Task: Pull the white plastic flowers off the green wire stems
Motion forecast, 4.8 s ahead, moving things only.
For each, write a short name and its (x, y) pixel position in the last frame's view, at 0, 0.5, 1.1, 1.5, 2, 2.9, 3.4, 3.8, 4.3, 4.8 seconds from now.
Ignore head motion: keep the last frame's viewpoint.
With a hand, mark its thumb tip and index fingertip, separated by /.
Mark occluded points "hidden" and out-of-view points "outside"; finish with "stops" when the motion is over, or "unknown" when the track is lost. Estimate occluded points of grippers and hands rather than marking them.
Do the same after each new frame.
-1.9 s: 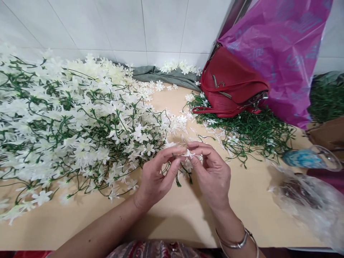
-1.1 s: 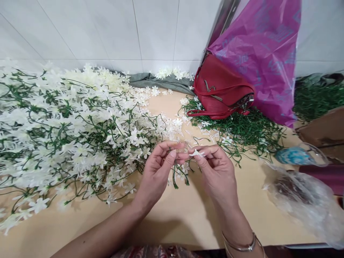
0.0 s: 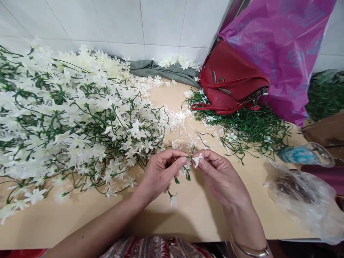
white plastic flower: (197, 160) (192, 161) (188, 161) (191, 162) (189, 163) (190, 162) (189, 162) (187, 161) (182, 136) hidden
left hand: (186, 159)/(188, 160) (186, 161)/(187, 164) (183, 159)/(183, 166) (186, 160)/(187, 167) (185, 161)/(186, 168) (185, 161)/(185, 168) (183, 162)/(183, 169) (184, 161)/(183, 170) (176, 148)/(173, 130) (164, 159)/(157, 137)
right hand: (197, 158)/(196, 160) (192, 159)/(192, 162) (187, 158)/(189, 163) (191, 162)/(192, 163) (188, 161)/(191, 165) (189, 161)/(190, 162) (187, 162)/(189, 164) (186, 162)/(188, 165) (211, 148)/(211, 151) (204, 151)/(202, 152)

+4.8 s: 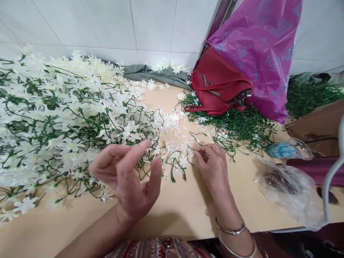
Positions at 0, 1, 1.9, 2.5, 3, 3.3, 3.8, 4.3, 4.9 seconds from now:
green wire stem: hidden (179, 152) (174, 165) (162, 157) (160, 174) (164, 179) (161, 174) (165, 171) (167, 176)
white plastic flower: hidden hidden hidden hidden (196, 152) (180, 159) (173, 154) (175, 154) (179, 156)
left hand: (158, 159)/(149, 138) (175, 158)/(175, 151) (181, 168)/(184, 166) (168, 151)/(169, 152) (169, 154)/(173, 155) (179, 164)/(181, 155) (169, 154)/(169, 155) (172, 155)/(172, 154) (174, 160)/(177, 158)
right hand: (197, 151)/(195, 152) (189, 150)/(182, 147) (182, 165)/(185, 167) (190, 157)/(191, 159) (200, 151)/(197, 152) (185, 162)/(186, 163) (184, 180)/(183, 182) (190, 170)/(188, 170) (181, 159)/(188, 153)

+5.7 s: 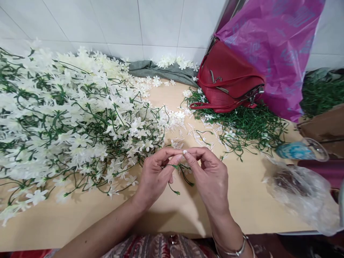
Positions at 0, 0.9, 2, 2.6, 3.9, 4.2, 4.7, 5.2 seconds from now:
green wire stem: (171, 177) (175, 175) (178, 164) (178, 165) (179, 163) (180, 161) (179, 162) (173, 156)
white plastic flower: (185, 152) (193, 165) (196, 161) (190, 161) (189, 158) (189, 158) (188, 159) (182, 144)
left hand: (180, 157)/(183, 156) (178, 156)/(180, 156) (186, 158)/(188, 161) (185, 161)/(185, 165) (183, 157)/(184, 163) (183, 157)/(183, 164) (184, 158)/(184, 166) (174, 147)/(174, 139)
right hand: (187, 153)/(184, 154) (193, 161)/(194, 164) (196, 157)/(195, 161) (191, 158)/(193, 163) (189, 157)/(188, 160) (188, 158)/(189, 159) (186, 157)/(188, 161) (195, 154)/(195, 156)

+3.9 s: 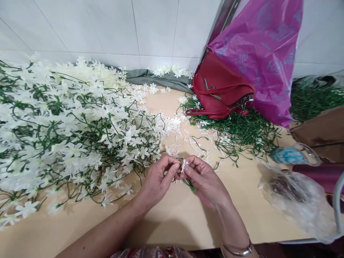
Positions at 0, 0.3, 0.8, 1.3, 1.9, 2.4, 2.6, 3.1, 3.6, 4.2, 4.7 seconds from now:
green wire stem: (175, 171) (175, 168) (174, 169) (167, 163) (159, 158) (162, 159) (163, 159) (159, 159) (163, 164) (160, 167) (163, 168)
white plastic flower: (184, 166) (184, 165) (183, 166) (177, 151) (161, 140) (163, 141) (166, 142) (160, 140) hidden hidden hidden
white plastic flower: hidden hidden hidden hidden (185, 163) (185, 163) (185, 163) (185, 163) (185, 163) (175, 160) (176, 159)
left hand: (178, 164)/(179, 170) (178, 164)/(178, 172) (179, 165)/(179, 173) (169, 155)/(169, 146) (158, 156)/(167, 152) (163, 158)/(171, 151) (165, 159)/(174, 153) (161, 157)/(168, 150) (167, 159)/(173, 155) (168, 158)/(171, 160) (171, 158)/(172, 158)
right hand: (183, 164)/(184, 167) (183, 165)/(184, 166) (181, 164)/(184, 168) (189, 161)/(190, 163) (190, 129)/(187, 132) (202, 141)/(196, 142) (191, 140)/(187, 140) (198, 144)/(194, 148) (193, 160)/(190, 164) (193, 155)/(189, 158) (180, 164)/(179, 167)

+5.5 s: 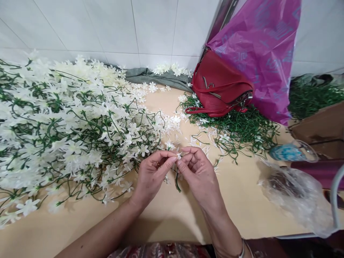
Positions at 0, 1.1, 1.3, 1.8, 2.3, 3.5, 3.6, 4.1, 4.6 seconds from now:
green wire stem: (164, 166) (164, 164) (164, 164) (164, 162) (165, 160) (182, 169) stops
white plastic flower: hidden hidden hidden hidden hidden (189, 187) (189, 187) (191, 180) (191, 179)
white plastic flower: (179, 156) (179, 157) (179, 157) (185, 155) (189, 157) (198, 164) (193, 164) (189, 167) (187, 166)
left hand: (175, 158)/(177, 159) (172, 158)/(174, 158) (173, 158)/(175, 157) (167, 151)/(174, 152) (160, 145)/(160, 144) (179, 160)/(183, 158) (179, 161)/(182, 161) (182, 164)/(182, 167) (182, 164)/(182, 168)
right hand: (177, 158)/(183, 151) (178, 155)/(178, 157) (179, 155)/(180, 158) (188, 154)/(191, 155) (189, 154)/(189, 156) (199, 160)/(200, 162) (194, 161)/(197, 161) (189, 162)/(194, 163) (187, 162)/(191, 165)

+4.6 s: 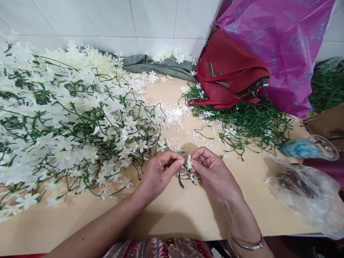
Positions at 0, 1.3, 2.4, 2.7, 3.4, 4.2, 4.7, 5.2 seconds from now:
green wire stem: hidden hidden hidden hidden (182, 166) (187, 157) (166, 149) (181, 186)
left hand: (183, 161)/(183, 165) (183, 159)/(183, 163) (183, 162)/(183, 168) (185, 162)/(187, 164) (148, 181)/(158, 178) (183, 175)/(191, 162) (163, 156)/(165, 142) (177, 176)/(179, 176)
right hand: (188, 159)/(193, 161) (187, 158)/(188, 159) (185, 162)/(188, 164) (196, 159)/(197, 157) (191, 157)/(189, 152) (198, 159)/(194, 159) (195, 146)/(192, 141) (195, 143)/(193, 146)

